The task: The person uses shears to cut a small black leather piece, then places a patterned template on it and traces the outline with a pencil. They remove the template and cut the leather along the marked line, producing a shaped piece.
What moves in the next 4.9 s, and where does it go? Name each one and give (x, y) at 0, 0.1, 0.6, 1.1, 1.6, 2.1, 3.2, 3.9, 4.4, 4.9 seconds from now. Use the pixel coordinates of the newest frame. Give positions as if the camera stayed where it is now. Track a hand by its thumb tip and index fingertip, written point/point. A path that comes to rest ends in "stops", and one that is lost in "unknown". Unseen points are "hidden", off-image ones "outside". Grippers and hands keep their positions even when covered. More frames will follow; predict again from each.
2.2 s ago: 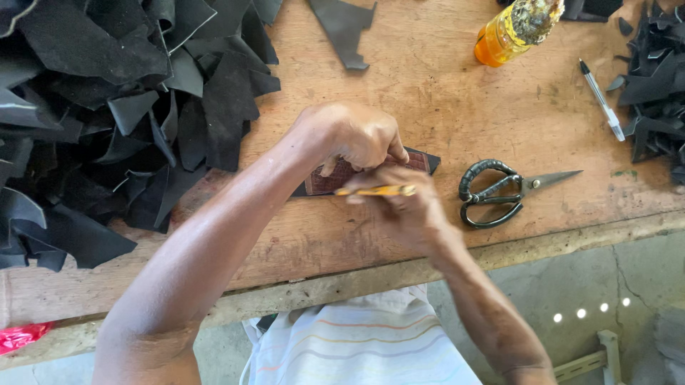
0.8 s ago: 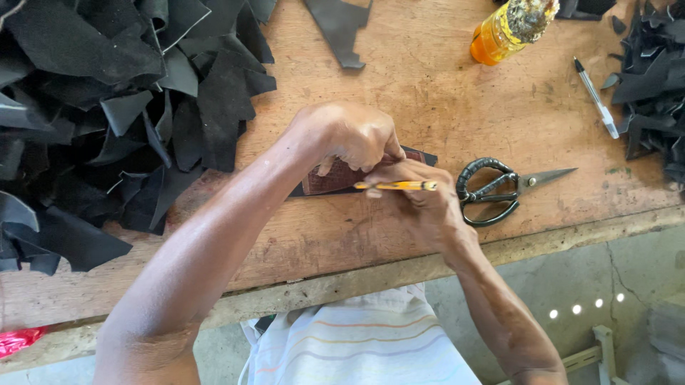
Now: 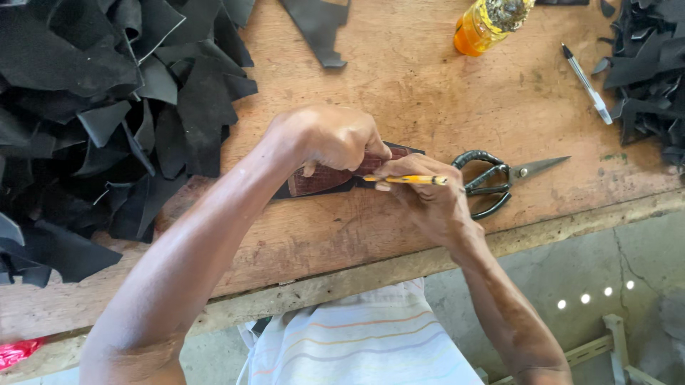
yellow pencil: (407, 180) (433, 176) (478, 151) (387, 142) (392, 147) (534, 79) (389, 133) (375, 152) (375, 133) (371, 152)
brown patterned template: (353, 171) (355, 171) (383, 162) (377, 162) (380, 166) (461, 134) (471, 129) stops
long tapered black leather piece: (283, 191) (283, 191) (283, 191) (283, 191) (283, 191) (274, 187) (269, 188) stops
left hand: (335, 157)/(388, 153) (336, 156)/(387, 150) (343, 179)/(388, 159) (346, 179)/(361, 121) (349, 184)/(358, 119) (350, 181)/(359, 129) (351, 182)/(357, 160) stops
right hand: (386, 183)/(387, 171) (404, 179)/(405, 171) (439, 153)/(437, 152) (384, 182)/(391, 145) (390, 189)/(403, 148) (510, 132)/(529, 97) (370, 148)/(375, 139) (363, 173)/(370, 159) (365, 146)/(372, 138) (363, 172)/(370, 158)

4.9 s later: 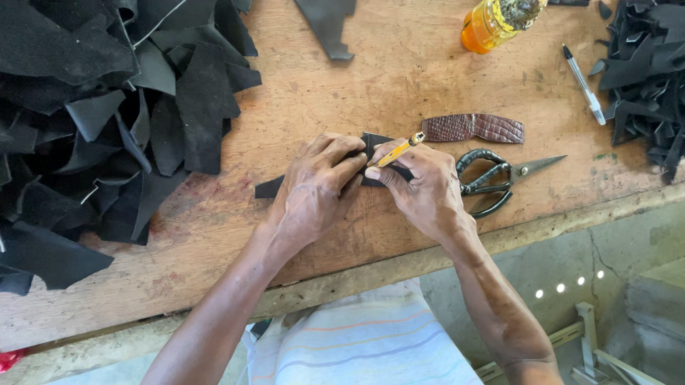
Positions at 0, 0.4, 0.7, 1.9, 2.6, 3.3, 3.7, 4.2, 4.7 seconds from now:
yellow pencil: (396, 153) (401, 134) (402, 129) (397, 142) (381, 55) (447, 19) stops
black-handled shears: (510, 175) (510, 175) (510, 175) (510, 175) (510, 175) (519, 160) (513, 167) (523, 190) (525, 210)
long tapered black leather piece: (274, 187) (274, 187) (274, 186) (275, 187) (305, 174) (317, 186) (292, 179) stops
left hand: (359, 182)/(364, 159) (359, 180)/(365, 158) (358, 180)/(365, 158) (357, 181)/(364, 159) (325, 186)/(320, 154) (370, 166)/(367, 136) (397, 263)/(405, 255) (394, 258)/(407, 248) (352, 147)/(354, 124)
right hand: (371, 170)/(379, 156) (373, 147)/(381, 139) (372, 142)/(380, 135) (369, 159)/(377, 147) (388, 87)/(400, 66) (496, 195)/(502, 184) (503, 208)/(528, 193) (522, 227)/(523, 213) (498, 253)/(491, 237)

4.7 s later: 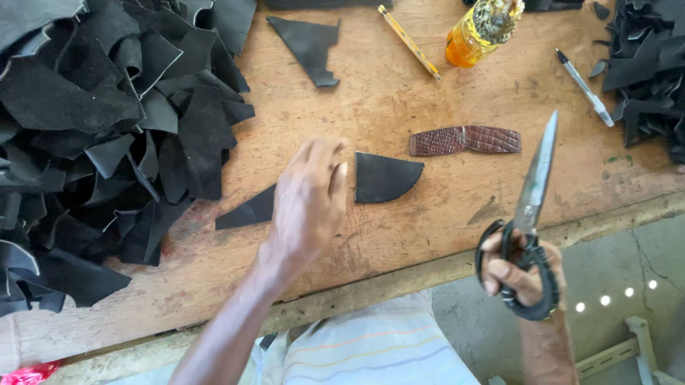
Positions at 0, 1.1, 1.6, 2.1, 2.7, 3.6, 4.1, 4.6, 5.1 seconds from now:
black-handled shears: (527, 219) (492, 221) (488, 224) (440, 259) (417, 259) (408, 249) stops
small rounded black leather piece: (385, 176) (394, 177) (395, 177) (381, 149) (388, 161) (382, 155) stops
left hand: (338, 168)/(337, 147) (377, 179)/(381, 146) (383, 174)/(379, 155) (371, 161)/(374, 144) (388, 183)/(380, 158) (384, 175)/(379, 146) (382, 175)/(375, 142) (383, 182)/(378, 147) (384, 181)/(377, 146)
right hand: (498, 265)/(491, 249) (450, 266)/(457, 246) (445, 264)/(453, 251) (422, 297)/(424, 286) (395, 286)/(407, 285) (388, 275)/(400, 281) stops

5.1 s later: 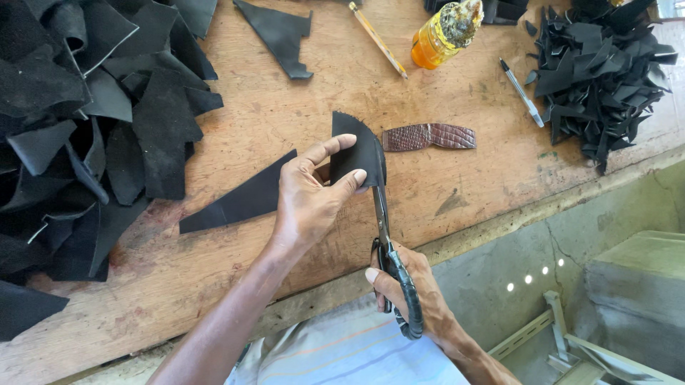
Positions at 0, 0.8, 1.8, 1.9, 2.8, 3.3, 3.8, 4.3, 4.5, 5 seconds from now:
black-handled shears: (385, 241) (388, 241) (389, 234) (389, 233) (391, 237) (393, 222) (391, 224) (413, 232) (411, 238) (406, 246)
small rounded black leather piece: (356, 152) (355, 151) (358, 156) (357, 155) (355, 158) (366, 167) (364, 164) (351, 180) (358, 193) (355, 200)
left hand: (363, 175)/(353, 141) (361, 176)/(353, 139) (364, 181)/(357, 140) (363, 182)/(356, 140) (363, 184)/(353, 140) (371, 194)/(367, 149) (370, 191)/(364, 146) (357, 198)/(368, 175) (352, 216)/(374, 197) (358, 222)/(361, 188)
right hand: (370, 271)/(377, 275) (373, 273)/(381, 279) (375, 264)/(381, 267) (376, 264)/(382, 268) (376, 266)/(391, 276) (378, 250)/(386, 257) (378, 254)/(387, 262) (407, 273)/(408, 265) (408, 282)/(417, 274) (401, 278)/(415, 284)

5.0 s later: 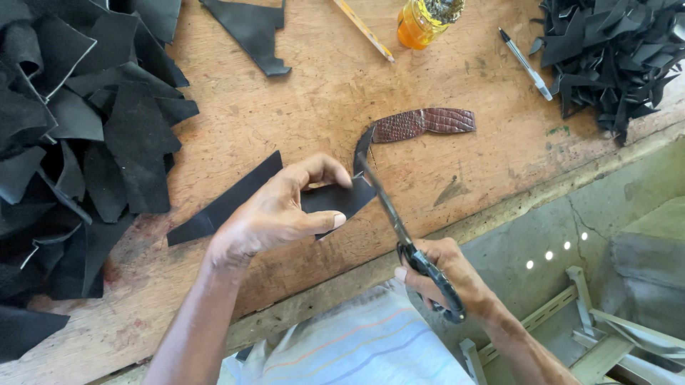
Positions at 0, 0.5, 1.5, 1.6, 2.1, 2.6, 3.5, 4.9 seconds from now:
black-handled shears: (405, 240) (409, 236) (385, 237) (386, 237) (389, 238) (392, 234) (393, 256) (390, 257)
small rounded black leather piece: (340, 200) (343, 182) (348, 178) (349, 179) (350, 179) (353, 191) (342, 194) (343, 197)
left hand: (344, 223)/(347, 187) (349, 183)/(339, 141) (347, 186)/(340, 158) (347, 187)/(342, 158) (348, 190)/(348, 167) (353, 191)/(343, 161) (353, 192)/(357, 194) (351, 188)/(357, 200)
right hand: (400, 273)/(415, 278) (398, 281)/(400, 267) (372, 279)/(380, 270) (373, 276)/(382, 270) (373, 273)/(388, 277) (372, 269)/(387, 277) (383, 295)/(389, 289) (383, 296)/(396, 293)

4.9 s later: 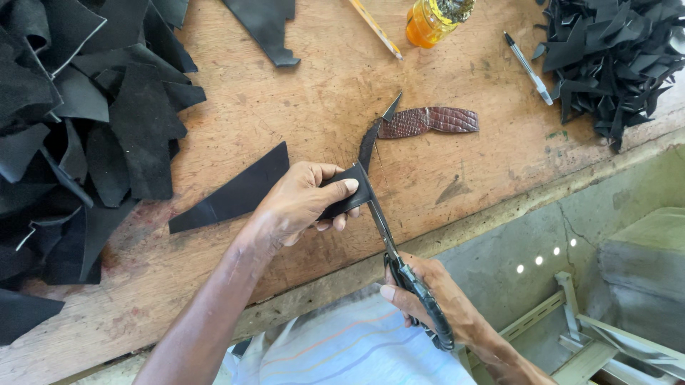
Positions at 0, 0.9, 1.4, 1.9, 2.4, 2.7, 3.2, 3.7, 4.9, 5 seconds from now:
black-handled shears: (392, 252) (389, 249) (389, 248) (388, 247) (386, 247) (384, 247) (381, 218) (398, 181) (391, 168) (391, 168)
small rounded black leather piece: (347, 191) (351, 194) (351, 194) (351, 193) (352, 193) (353, 194) (317, 169) (331, 167) (347, 161) (347, 161)
curved black leather offcuts: (368, 142) (368, 142) (368, 142) (368, 142) (368, 142) (368, 142) (368, 142) (368, 142) (407, 88) (416, 83)
left hand: (355, 182)/(360, 195) (356, 183)/(363, 200) (354, 176)/(364, 195) (353, 175)/(364, 192) (353, 174)/(365, 190) (355, 172)/(367, 190) (317, 166)/(310, 145) (319, 156)/(308, 147) (340, 144)/(348, 124) (341, 131)/(345, 121)
right hand: (383, 291)/(396, 289) (381, 287)/(387, 282) (382, 284)/(390, 283) (379, 280)/(388, 283) (375, 280)/(384, 283) (371, 279)/(385, 287) (365, 258)/(397, 253) (389, 232)/(425, 208) (396, 118)/(398, 104) (401, 118)/(398, 96)

